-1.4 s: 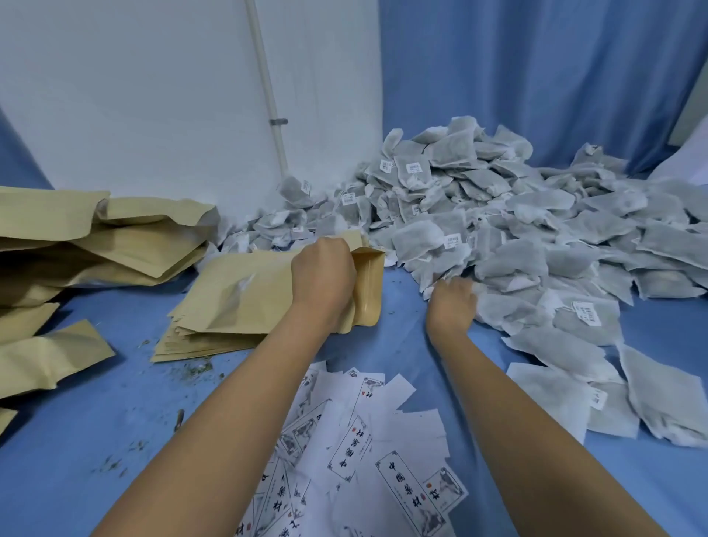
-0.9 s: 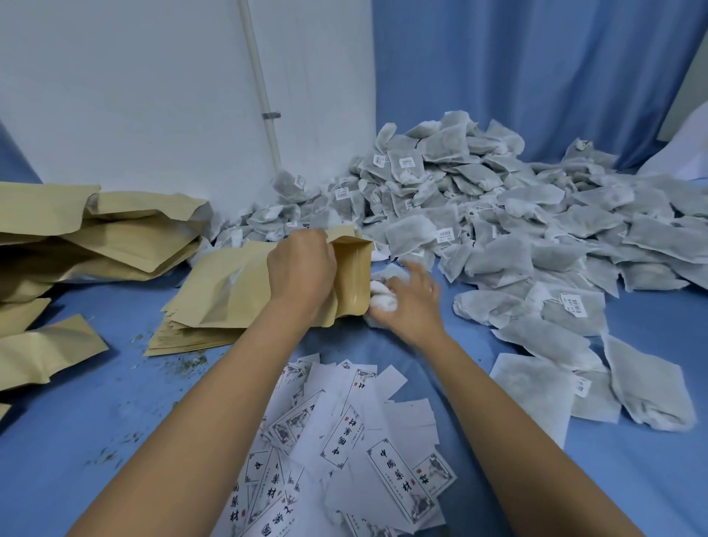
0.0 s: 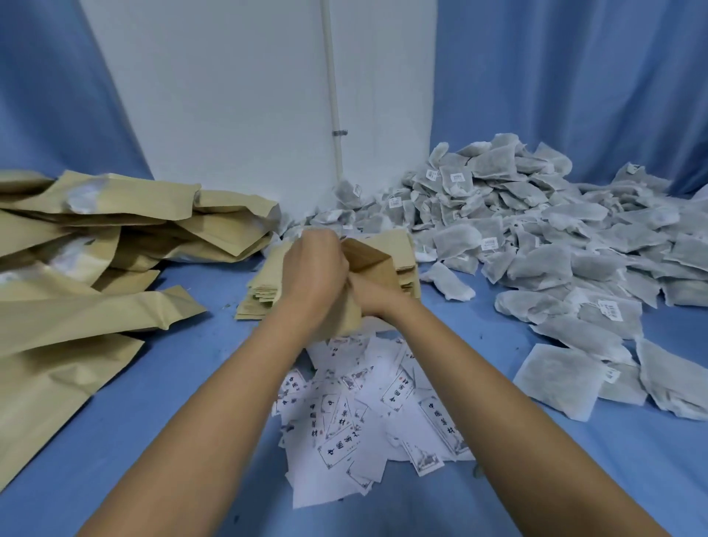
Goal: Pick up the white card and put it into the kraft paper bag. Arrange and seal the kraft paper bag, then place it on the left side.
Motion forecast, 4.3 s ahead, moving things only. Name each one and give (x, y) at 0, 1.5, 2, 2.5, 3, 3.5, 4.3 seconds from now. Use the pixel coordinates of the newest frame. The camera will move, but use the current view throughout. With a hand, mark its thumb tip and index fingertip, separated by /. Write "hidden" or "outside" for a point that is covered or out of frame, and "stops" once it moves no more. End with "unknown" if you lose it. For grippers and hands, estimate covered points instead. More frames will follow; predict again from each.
kraft paper bag with window: (326, 304) (227, 351) (248, 340) (258, 344) (300, 252) (333, 291) (329, 285)
left hand: (324, 245)/(330, 256) (280, 286)/(293, 274) (299, 281)/(314, 267) (320, 300)/(336, 272) (296, 343)/(312, 287) (333, 321)/(335, 315) (330, 345)/(321, 325)
right hand: (336, 290)/(326, 287) (297, 319)/(287, 331) (322, 305)/(309, 303) (339, 278)/(328, 287) (370, 284)/(361, 274) (393, 298)/(392, 299) (398, 307)/(401, 310)

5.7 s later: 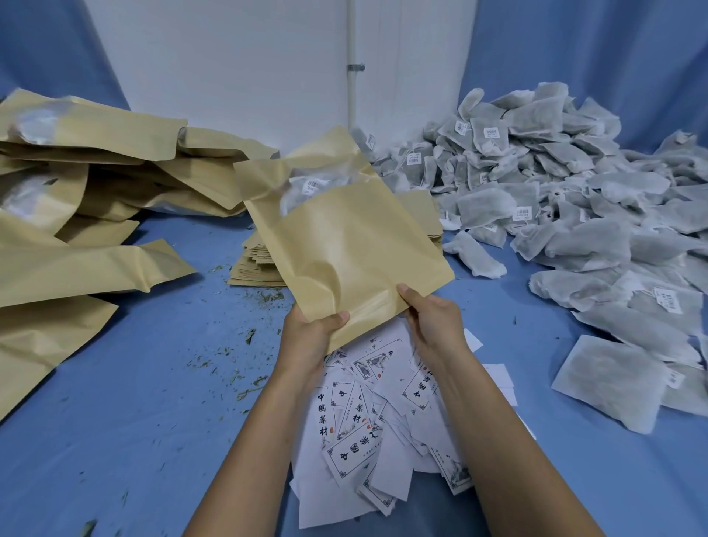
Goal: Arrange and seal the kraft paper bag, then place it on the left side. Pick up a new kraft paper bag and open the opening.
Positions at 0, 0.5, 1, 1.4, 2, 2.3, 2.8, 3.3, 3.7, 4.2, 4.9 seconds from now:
kraft paper bag with window: (343, 244) (340, 242) (335, 234) (334, 230) (333, 228) (330, 230) (343, 233) (337, 266) (217, 242) (138, 251) (151, 253)
kraft paper bag with window: (418, 213) (418, 213) (418, 213) (418, 213) (418, 213) (418, 213) (418, 213) (418, 213) (418, 213) (418, 213) (321, 220)
left hand: (348, 315)/(334, 293) (350, 314)/(336, 291) (323, 285)/(334, 276) (320, 285)/(335, 278) (321, 286)/(337, 280) (314, 285)/(325, 276) (310, 286)/(321, 277) (282, 289)/(294, 284) (165, 270)/(180, 267) (114, 274)/(92, 272) (130, 273)/(40, 255)
right hand: (399, 288)/(405, 300) (384, 294)/(387, 304) (370, 298)/(370, 306) (354, 308)/(352, 311) (331, 326)/(332, 313) (378, 288)/(381, 297) (388, 285)/(393, 294) (419, 286)/(401, 281) (313, 265)/(305, 258) (203, 275)/(204, 267) (327, 260)/(325, 250)

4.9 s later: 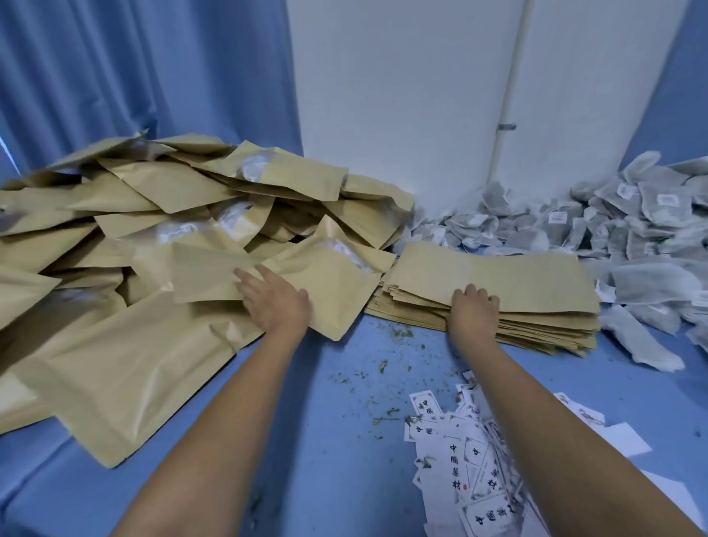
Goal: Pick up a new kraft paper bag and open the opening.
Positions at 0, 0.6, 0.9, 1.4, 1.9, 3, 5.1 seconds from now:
kraft paper bag with window: (496, 280) (581, 345) (564, 407) (570, 447) (585, 445) (617, 435) (667, 464)
left hand: (300, 289)/(250, 265) (430, 351)/(436, 347) (552, 425)/(530, 369) (597, 391)/(593, 399) (603, 386)/(593, 397) (604, 400)/(621, 414) (598, 378)/(587, 397)
right hand: (461, 309)/(459, 298) (535, 344)/(543, 352) (611, 393)/(600, 385) (603, 404)/(574, 390) (602, 409)/(572, 386) (627, 425)/(617, 405) (606, 400)/(603, 401)

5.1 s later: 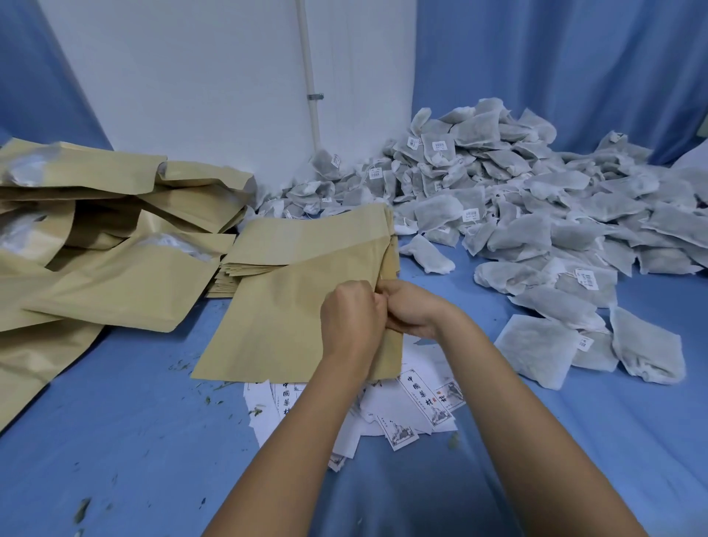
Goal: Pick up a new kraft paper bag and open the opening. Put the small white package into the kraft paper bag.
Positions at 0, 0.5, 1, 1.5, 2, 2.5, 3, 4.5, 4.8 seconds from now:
kraft paper bag with window: (299, 321) (307, 320) (365, 307) (384, 314) (379, 308) (366, 314) (357, 308) (421, 317) (414, 306)
handful of small white packets: (544, 335) (544, 335) (544, 335) (557, 313) (547, 311) (486, 266) hidden hidden hidden
handful of small white packets: hidden hidden hidden hidden hidden (636, 332) (636, 332) (565, 294) (552, 286)
left hand: (368, 290)/(365, 306) (405, 281)/(393, 288) (461, 237)/(440, 261) (501, 273)/(465, 294) (490, 267)/(455, 290) (462, 245)/(440, 277) (501, 253)/(469, 279) (530, 256)/(491, 279) (513, 234)/(475, 261)

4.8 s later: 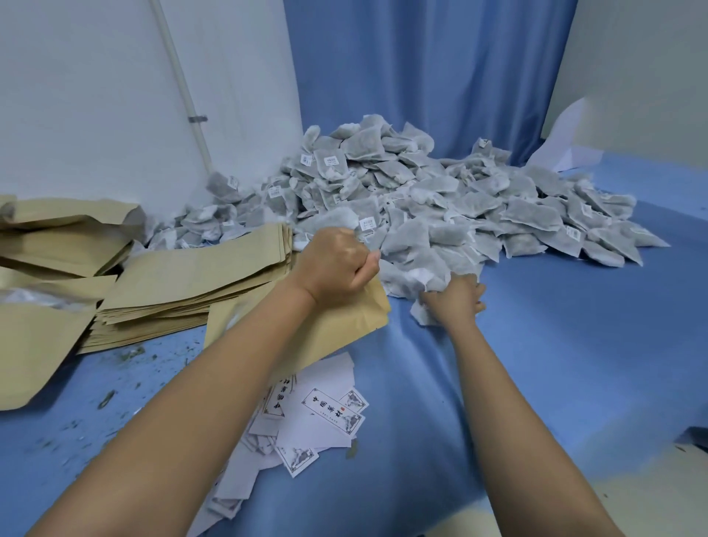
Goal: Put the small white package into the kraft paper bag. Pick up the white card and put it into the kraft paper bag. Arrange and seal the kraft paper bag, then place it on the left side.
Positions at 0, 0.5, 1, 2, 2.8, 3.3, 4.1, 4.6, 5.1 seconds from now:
kraft paper bag with window: (293, 327) (195, 340) (100, 397) (100, 400) (99, 409) (97, 405) (210, 289) (197, 289) (192, 291)
handful of small white packets: (431, 282) (307, 286) hidden hidden hidden hidden hidden hidden hidden
left hand: (372, 244)/(347, 273) (289, 231)/(271, 268) (167, 281)/(154, 317) (176, 288)/(155, 325) (180, 284)/(174, 321) (228, 310)/(218, 336) (207, 317)/(217, 314) (187, 340)/(184, 327) (188, 340)/(186, 326)
right hand: (420, 289)/(437, 286) (294, 277)/(282, 274) (172, 347)/(149, 357) (236, 330)/(232, 334) (177, 338)/(164, 348) (195, 274)/(179, 308) (270, 292)/(269, 284) (277, 303)/(283, 310) (268, 307)/(282, 313)

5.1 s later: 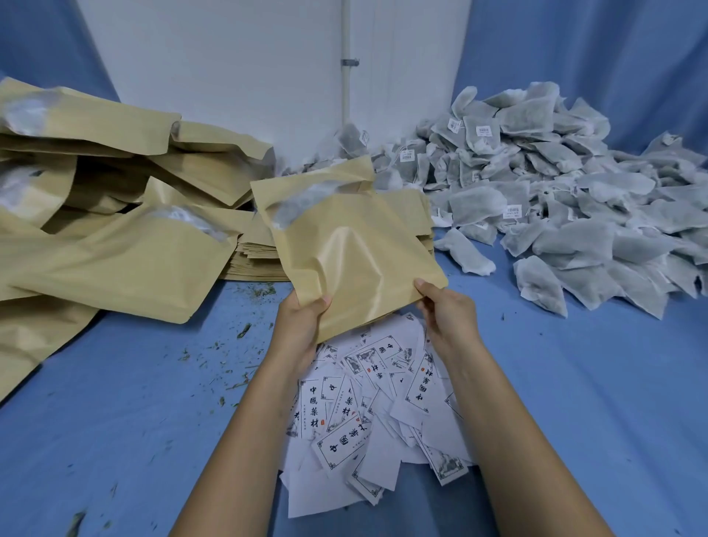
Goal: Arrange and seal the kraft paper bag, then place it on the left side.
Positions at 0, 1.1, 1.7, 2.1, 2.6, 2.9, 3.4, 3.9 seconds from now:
kraft paper bag with window: (343, 246) (349, 245) (352, 237) (353, 236) (349, 227) (347, 220) (347, 212) (221, 239)
left hand: (329, 296)/(327, 280) (357, 314)/(346, 295) (359, 311)/(351, 293) (329, 284)/(345, 287) (330, 281)/(345, 282) (330, 279)/(350, 281) (332, 279)/(348, 278) (217, 293)/(228, 278)
right hand: (414, 282)/(433, 293) (397, 293)/(422, 307) (385, 296)/(390, 307) (381, 299)/(388, 310) (362, 307)/(366, 319) (347, 314)/(358, 327) (338, 317)/(343, 328) (306, 264)/(307, 267)

